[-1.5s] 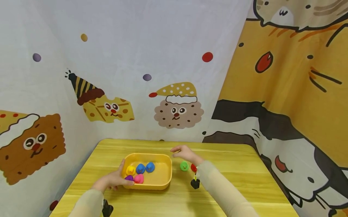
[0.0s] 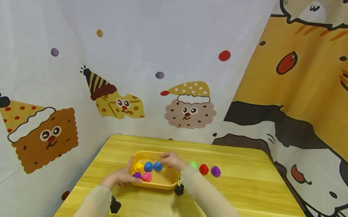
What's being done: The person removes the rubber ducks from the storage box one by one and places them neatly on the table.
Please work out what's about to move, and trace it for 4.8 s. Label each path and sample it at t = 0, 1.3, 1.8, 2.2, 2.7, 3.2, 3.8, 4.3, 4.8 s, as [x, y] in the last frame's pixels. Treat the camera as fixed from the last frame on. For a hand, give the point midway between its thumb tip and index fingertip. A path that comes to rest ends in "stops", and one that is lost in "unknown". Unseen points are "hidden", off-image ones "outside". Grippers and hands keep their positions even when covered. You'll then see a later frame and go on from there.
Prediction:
blue rubber duck: [158, 166] [158, 167] [159, 163] [160, 160] [163, 159] [166, 159] [171, 160] [182, 157] [192, 154]
right hand: [159, 161] [157, 167] [158, 163] [160, 160] [163, 160] [165, 159] [171, 160] [182, 157] [193, 154]

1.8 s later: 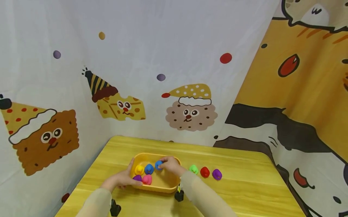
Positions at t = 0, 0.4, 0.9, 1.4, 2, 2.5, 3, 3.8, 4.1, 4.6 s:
blue rubber duck: [159, 165] [161, 163] [164, 162] [166, 162] [172, 163] [183, 159] [193, 157] [210, 157] [217, 159] [226, 162]
right hand: [159, 165] [160, 163] [164, 162] [166, 162] [171, 162] [183, 159] [194, 157] [211, 157] [218, 159] [227, 162]

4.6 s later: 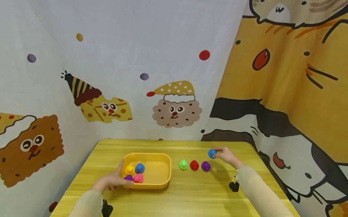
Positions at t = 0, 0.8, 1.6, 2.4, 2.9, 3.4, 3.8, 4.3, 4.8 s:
blue rubber duck: [212, 154] [218, 158] [220, 162] [218, 165] stops
right hand: [214, 153] [220, 157] [221, 162] [220, 165] [219, 166] [220, 165] [214, 158] [195, 156] [173, 158]

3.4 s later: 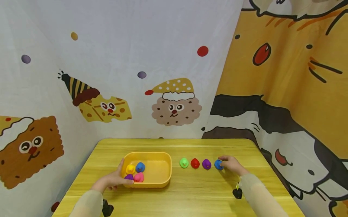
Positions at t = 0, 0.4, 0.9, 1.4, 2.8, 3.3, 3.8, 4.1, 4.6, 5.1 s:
pink rubber duck: [139, 178] [139, 178] [139, 178] [139, 178] [139, 178] [138, 178] [138, 178] [138, 179] [142, 178] [146, 177]
right hand: [221, 162] [214, 156] [195, 154] [173, 156] [137, 177] [137, 181] [137, 182] [138, 182] [142, 179] [147, 177]

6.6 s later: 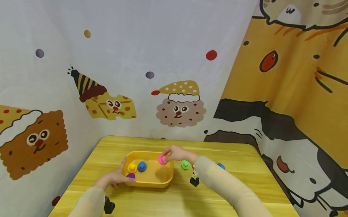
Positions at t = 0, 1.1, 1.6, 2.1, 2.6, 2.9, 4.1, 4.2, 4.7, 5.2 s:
pink rubber duck: [163, 160] [177, 162] [183, 164] [186, 166] [187, 171] [187, 174] [186, 179] stops
right hand: [163, 160] [178, 162] [183, 163] [186, 166] [187, 172] [187, 174] [186, 179] [186, 179] [186, 174] [176, 164]

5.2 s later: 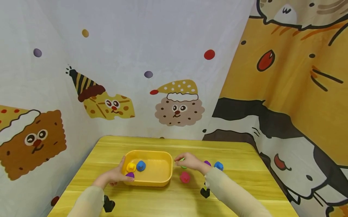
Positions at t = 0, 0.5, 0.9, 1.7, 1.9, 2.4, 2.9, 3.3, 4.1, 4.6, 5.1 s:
blue rubber duck: [141, 166] [141, 166] [141, 166] [141, 166] [141, 166] [141, 166] [140, 167] [141, 166] [143, 164] [146, 162] [151, 160]
right hand: [175, 163] [161, 159] [151, 158] [141, 163] [140, 165] [139, 166] [140, 167] [140, 167] [143, 165] [146, 163] [152, 161]

